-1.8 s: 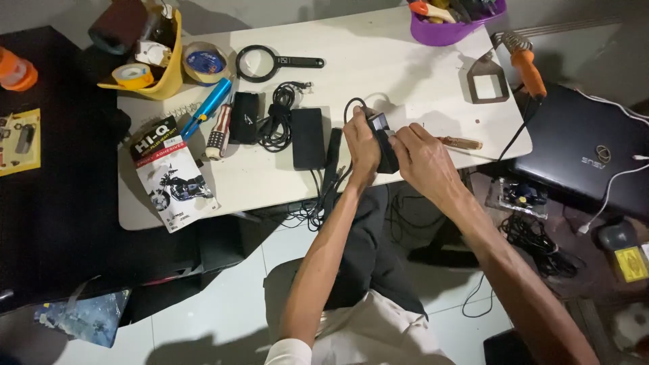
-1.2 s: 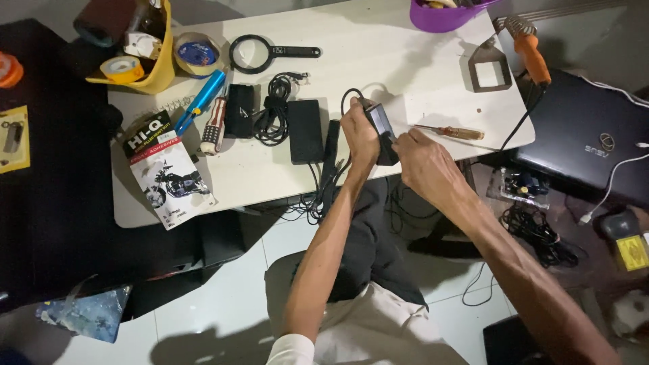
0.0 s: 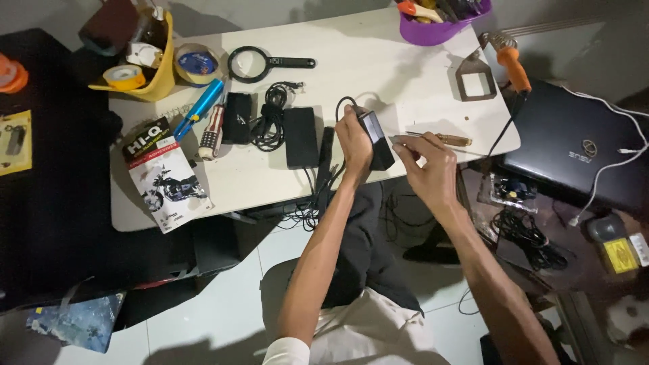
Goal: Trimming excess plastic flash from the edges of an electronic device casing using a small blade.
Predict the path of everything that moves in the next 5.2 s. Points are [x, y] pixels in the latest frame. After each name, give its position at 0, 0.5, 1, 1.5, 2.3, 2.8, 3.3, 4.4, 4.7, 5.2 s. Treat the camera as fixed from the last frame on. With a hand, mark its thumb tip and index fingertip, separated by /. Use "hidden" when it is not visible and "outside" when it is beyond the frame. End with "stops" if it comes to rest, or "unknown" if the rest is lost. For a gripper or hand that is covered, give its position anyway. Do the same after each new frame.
small metal cutter blade: [398, 142] [387, 136] [388, 137] [387, 143] [393, 157] [400, 172] [393, 160] [397, 169] [390, 156] [387, 148]
right hand: [396, 146]/[397, 141] [385, 140]/[385, 132] [385, 133]/[385, 131] [388, 140]/[383, 140] [391, 154]/[389, 156] [394, 163]/[392, 167] [392, 152]/[389, 154] [393, 162]/[390, 166] [386, 149]/[384, 153] [382, 138]/[379, 143]

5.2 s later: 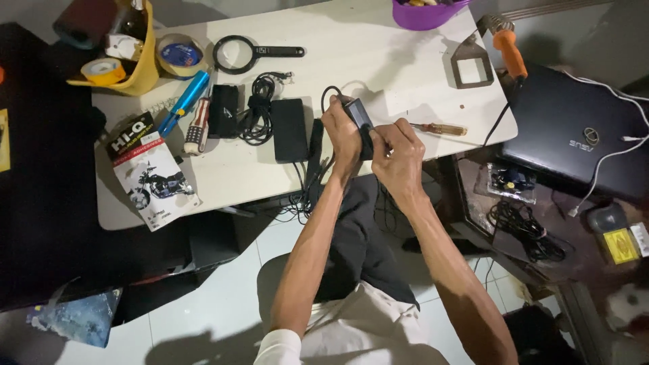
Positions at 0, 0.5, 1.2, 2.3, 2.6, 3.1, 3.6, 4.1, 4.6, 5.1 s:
small metal cutter blade: [382, 140] [385, 148] [379, 135] [376, 126] [375, 125] [384, 151] [373, 124] [375, 125] [379, 134] [374, 133]
right hand: [377, 129]/[374, 135] [380, 142]/[379, 147] [373, 128]/[372, 131] [369, 115]/[367, 120] [368, 114]/[367, 117] [377, 143]/[379, 151] [368, 116]/[365, 122] [368, 116]/[366, 120] [375, 131]/[376, 132] [379, 132]/[379, 138]

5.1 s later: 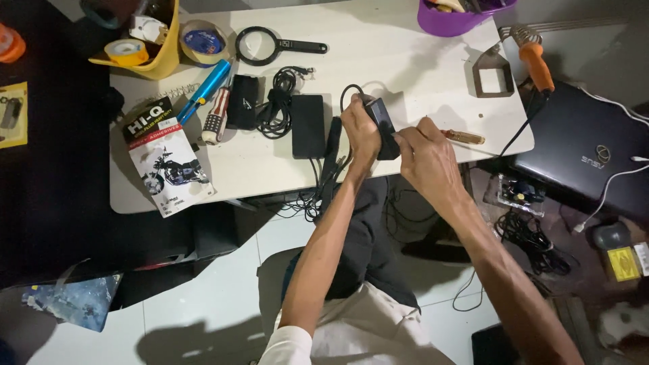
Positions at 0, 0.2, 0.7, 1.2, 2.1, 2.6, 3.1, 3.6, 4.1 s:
small metal cutter blade: [396, 135] [394, 135] [399, 135] [404, 135] [391, 126] [398, 152] [409, 160] [405, 134] [401, 130]
right hand: [401, 135]/[400, 140] [403, 134]/[401, 142] [407, 171]/[411, 181] [402, 132]/[402, 136] [401, 132]/[400, 137] [405, 154]/[406, 163] [410, 157]/[408, 164] [402, 131]/[403, 139] [397, 127]/[399, 133]

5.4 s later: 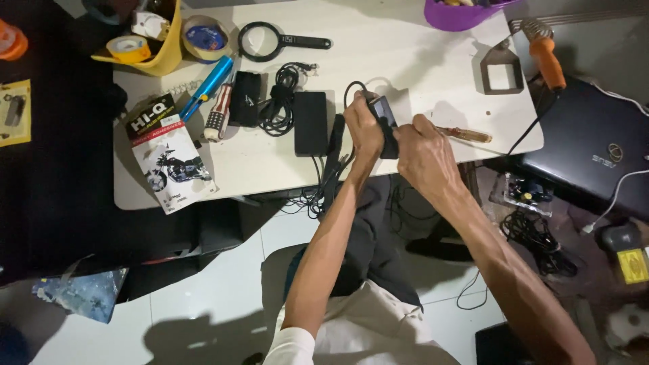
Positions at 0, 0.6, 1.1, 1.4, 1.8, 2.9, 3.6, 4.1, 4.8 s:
small metal cutter blade: [393, 127] [418, 160] [399, 129] [399, 125] [393, 123] [468, 113] [464, 124] stops
small screwdriver with amber handle: [460, 133] [460, 133] [460, 133] [460, 133] [460, 133] [460, 133] [436, 169] [434, 182] [433, 181]
left hand: [358, 94]/[383, 107] [360, 96]/[386, 115] [362, 98]/[386, 112] [362, 97]/[388, 109] [363, 96]/[386, 109] [375, 97]/[390, 117] [367, 95]/[387, 118] stops
right hand: [398, 129]/[403, 140] [417, 156]/[416, 163] [399, 130]/[401, 134] [401, 127]/[402, 133] [397, 130]/[401, 138] [462, 113]/[465, 104] [434, 174]/[429, 164] [426, 182]/[418, 175] [423, 178]/[416, 174]

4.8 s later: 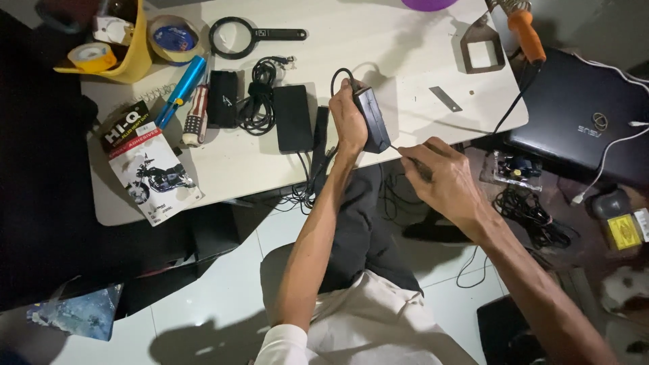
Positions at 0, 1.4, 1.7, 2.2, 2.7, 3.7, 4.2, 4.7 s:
small screwdriver with amber handle: [416, 161] [400, 150] [408, 149] [408, 147] [409, 146] [403, 158] [417, 169] [429, 167]
right hand: [406, 159]/[399, 155] [404, 155]/[395, 150] [408, 155]/[397, 149] [404, 159]/[393, 153] [409, 154]/[400, 152] [403, 159]/[393, 141] [404, 169]/[396, 155] [405, 169]/[395, 153]

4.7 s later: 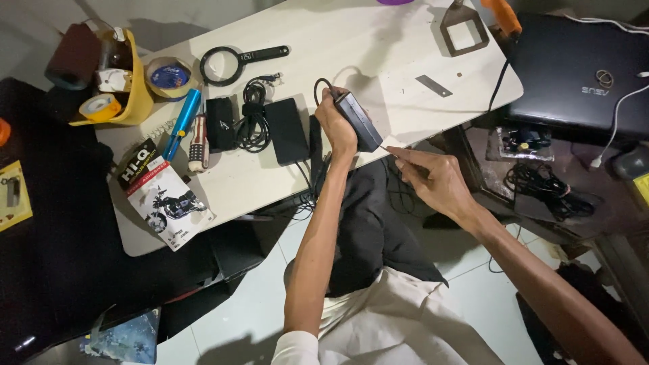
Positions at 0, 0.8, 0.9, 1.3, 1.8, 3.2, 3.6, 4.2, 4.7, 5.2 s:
black power adapter with label: [359, 122] [358, 123] [359, 123] [355, 120] [354, 117] [344, 117] [352, 116] [352, 115] [353, 115] [358, 120]
small metal cutter blade: [434, 86] [434, 86] [434, 86] [434, 86] [435, 82] [398, 147] [384, 143] [386, 144] stops
small screwdriver with amber handle: [408, 161] [405, 147] [404, 147] [423, 110] [409, 121] stops
left hand: [326, 92]/[354, 105] [326, 90]/[358, 98] [331, 91]/[361, 98] [319, 85]/[345, 99] [332, 78]/[346, 99] [313, 77]/[333, 95] [328, 80]/[339, 83] [332, 74]/[344, 84] [329, 76]/[339, 93] [328, 81]/[337, 97]
right hand: [403, 162]/[391, 148] [402, 153]/[386, 153] [400, 154]/[386, 152] [426, 117]/[414, 106] [436, 110]/[428, 85] [399, 143]/[401, 145] [375, 151]/[387, 150] [383, 140]/[385, 134] [381, 138]/[385, 135] [383, 134]/[386, 137]

